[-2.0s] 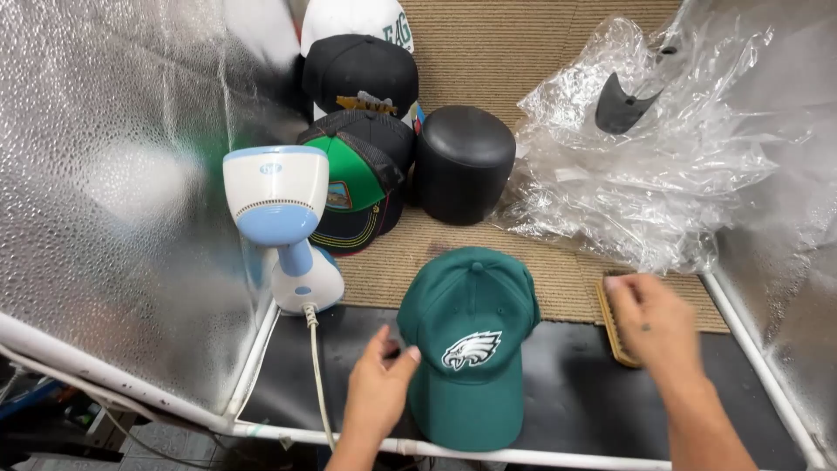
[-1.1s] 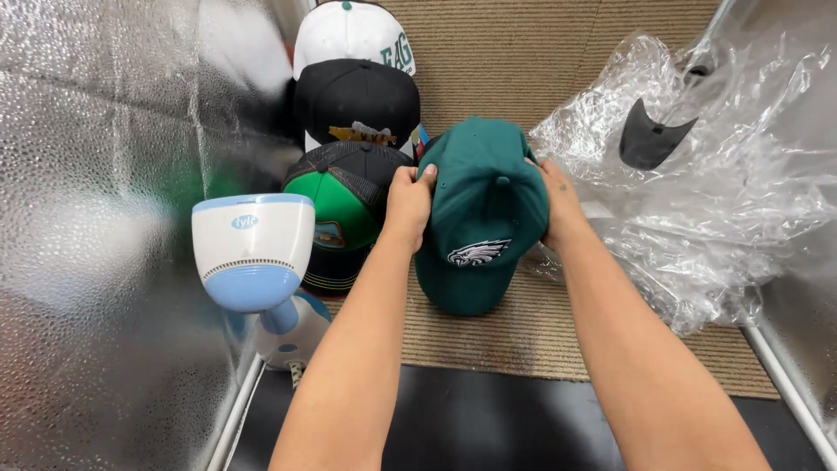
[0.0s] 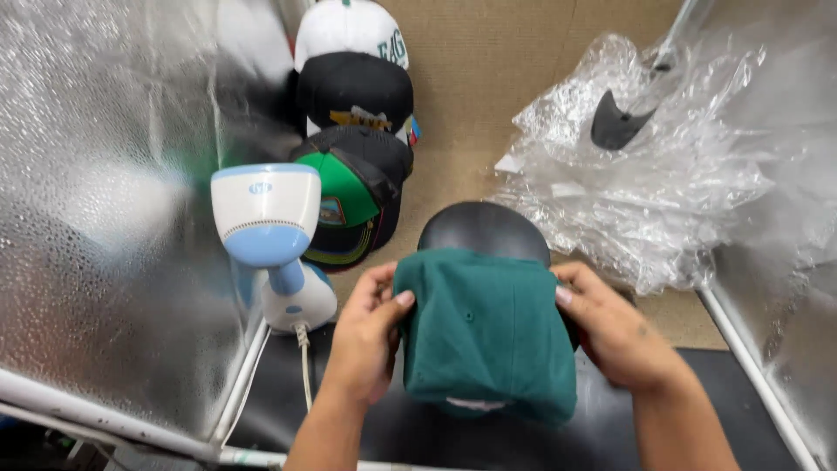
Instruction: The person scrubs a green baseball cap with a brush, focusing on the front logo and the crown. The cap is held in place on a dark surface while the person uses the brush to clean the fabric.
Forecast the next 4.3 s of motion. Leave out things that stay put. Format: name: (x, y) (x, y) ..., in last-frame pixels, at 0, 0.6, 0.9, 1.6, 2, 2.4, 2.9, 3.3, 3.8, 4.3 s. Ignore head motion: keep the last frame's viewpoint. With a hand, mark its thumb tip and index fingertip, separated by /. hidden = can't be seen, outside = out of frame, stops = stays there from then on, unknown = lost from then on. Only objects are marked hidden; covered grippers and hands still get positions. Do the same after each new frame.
green baseball cap with eagle logo: (484, 334) (489, 266) (489, 275) (486, 278) (483, 274) (483, 278) (482, 300) (482, 303) (480, 317) (484, 320)
left hand: (409, 298)/(407, 270) (436, 198)/(437, 188) (441, 206)/(444, 198) (434, 217)/(438, 211) (486, 402)/(492, 346) (465, 353)/(505, 336) (480, 394)/(500, 359) (444, 211)/(437, 212) (460, 226)/(438, 237) (439, 223)/(420, 239)
right hand: (559, 292)/(542, 292) (521, 179)/(520, 176) (521, 190)/(519, 194) (515, 193)/(511, 196) (510, 201)/(505, 200) (509, 215)/(504, 211) (510, 221)/(504, 215) (509, 214)/(498, 215) (498, 230)/(492, 232) (503, 233)/(497, 232)

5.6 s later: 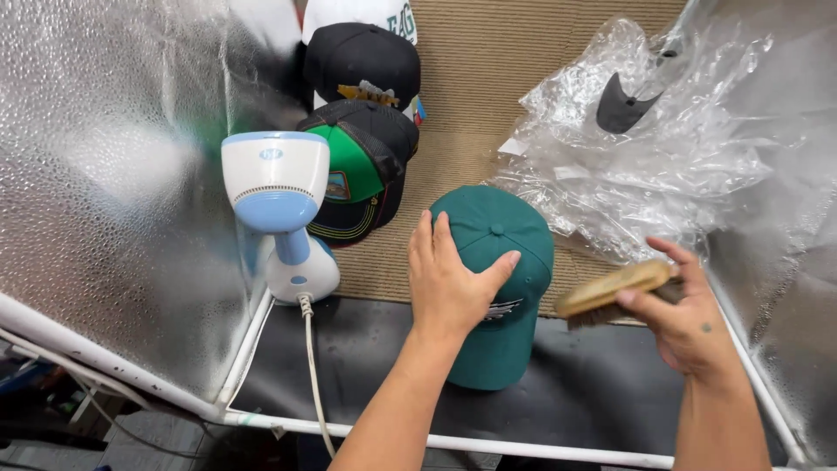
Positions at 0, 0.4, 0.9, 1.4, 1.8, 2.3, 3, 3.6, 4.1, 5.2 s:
green baseball cap with eagle logo: (494, 285) (485, 286) (480, 292) (481, 291) (482, 293) (481, 297) (479, 296) (479, 292) (482, 295) (471, 293)
wooden bristle brush: (615, 293) (559, 238) (552, 235) (493, 163) (498, 185) (476, 187) (492, 177) (508, 189) (521, 198) (500, 211)
left hand: (512, 256)/(440, 214) (500, 259)/(422, 214) (501, 262)/(422, 217) (496, 264)/(414, 228) (497, 264)/(414, 227) (495, 268)/(412, 234) (491, 267)/(411, 232) (490, 267)/(409, 232) (492, 264)/(412, 232) (424, 227)/(427, 200)
right hand: (623, 298)/(648, 240) (588, 251)/(591, 268) (560, 245)/(575, 219) (506, 178)/(517, 166) (505, 185)/(503, 183) (491, 189)/(486, 177) (501, 183)/(500, 171) (498, 209)/(501, 211) (537, 204)/(533, 199) (523, 241)/(527, 209)

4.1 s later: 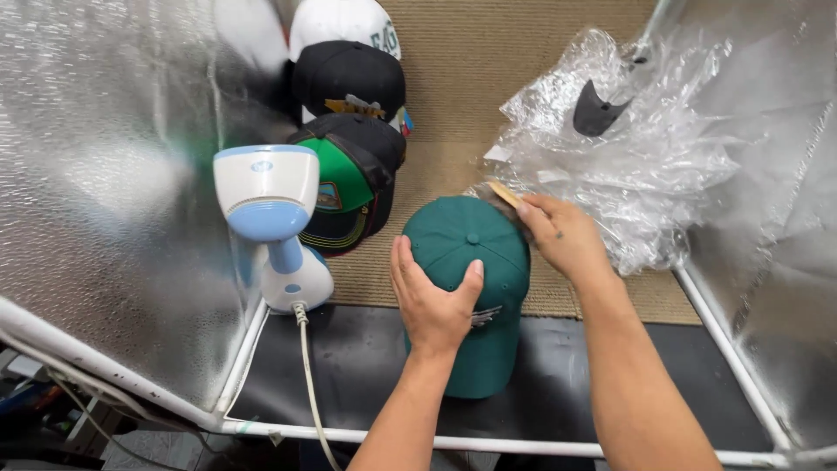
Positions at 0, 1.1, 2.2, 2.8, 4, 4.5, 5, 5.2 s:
green baseball cap with eagle logo: (471, 294) (461, 294) (467, 293) (467, 293) (456, 303) (463, 289) stops
wooden bristle brush: (505, 200) (482, 212) (535, 251) (553, 255) (475, 206) (462, 193) (451, 183) (437, 187)
left hand: (479, 264)/(401, 236) (413, 232)/(416, 206) (410, 235)/(420, 210) (411, 233)/(420, 209) (462, 224)/(464, 196) (410, 217)/(415, 222) (441, 182)/(447, 173) (395, 217)/(404, 219)
right hand: (520, 206)/(517, 201) (505, 239)/(509, 210) (541, 253)/(541, 244) (554, 271)/(568, 256) (444, 304)/(455, 273) (438, 302)/(445, 275) stops

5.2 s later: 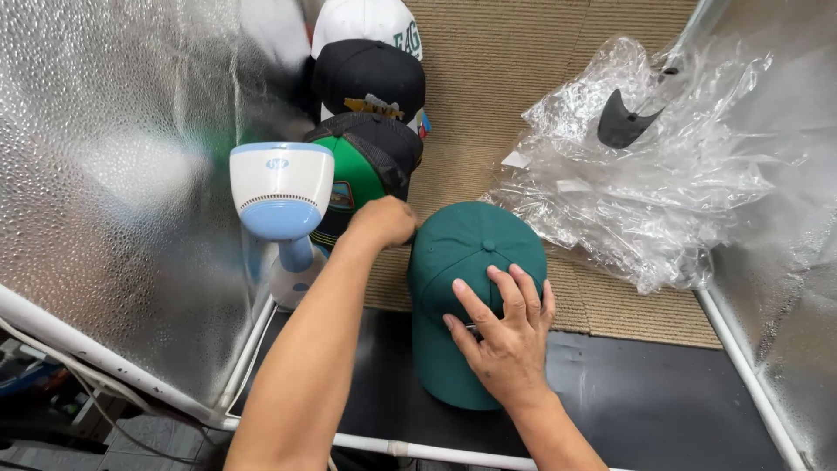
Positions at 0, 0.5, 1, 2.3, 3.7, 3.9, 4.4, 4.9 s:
green baseball cap with eagle logo: (471, 304) (472, 304) (474, 322) (477, 305) (485, 307) (480, 309) (490, 314) (488, 310)
wooden bristle brush: (453, 194) (413, 203) (499, 235) hidden (418, 265) (402, 287) (472, 249) (427, 229)
left hand: (408, 222)/(417, 224) (401, 219)/(403, 201) (497, 259)/(504, 244) (404, 234)/(402, 238) (420, 296)/(406, 270) (397, 302)/(386, 289) (488, 282)/(480, 253) (444, 250)/(436, 233)
right hand: (450, 314)/(457, 286) (456, 320)/(489, 278) (455, 310)/(485, 270) (452, 309)/(480, 269) (516, 275)/(522, 260) stops

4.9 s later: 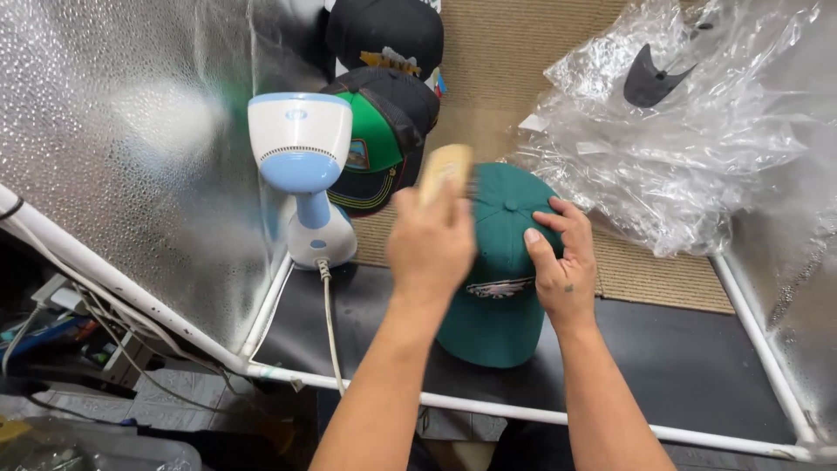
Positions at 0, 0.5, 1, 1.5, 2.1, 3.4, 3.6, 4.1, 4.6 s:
green baseball cap with eagle logo: (502, 264) (497, 272) (492, 272) (483, 275) (485, 266) (491, 250) (494, 263) stops
wooden bristle brush: (445, 181) (520, 198) (506, 158) (555, 195) (528, 165) (530, 249) (408, 207) (526, 313) (519, 316)
left hand: (462, 202)/(453, 186) (512, 227)/(516, 205) (494, 167)/(491, 160) (531, 203)/(542, 193) (509, 169)/(515, 162) (525, 292)/(517, 252) (415, 233)/(396, 206) (493, 320)/(499, 287) (481, 319)/(501, 296)
right hand: (530, 229)/(537, 213) (531, 233)/(542, 221) (533, 240)/(543, 216) (515, 257)/(507, 243) (487, 262)/(503, 241) (493, 167)/(487, 164) (491, 166)/(483, 162) (493, 168)/(481, 166) (489, 167)/(485, 159)

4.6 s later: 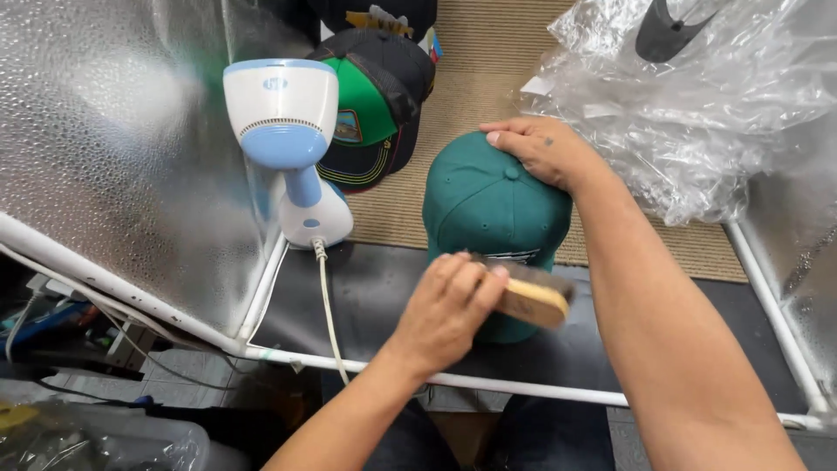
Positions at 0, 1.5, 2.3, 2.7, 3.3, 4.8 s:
wooden bristle brush: (523, 293) (520, 228) (421, 205) (522, 212) (462, 253) (523, 197)
left hand: (484, 297)/(504, 273) (515, 272)/(504, 212) (428, 220)/(392, 189) (529, 253)/(504, 199) (433, 265)/(432, 236) (507, 209)/(486, 146)
right hand: (490, 135)/(485, 127) (489, 132)/(484, 122) (491, 134)/(486, 126) (484, 139)/(481, 127) (489, 134)/(485, 126) (534, 231)/(544, 195)

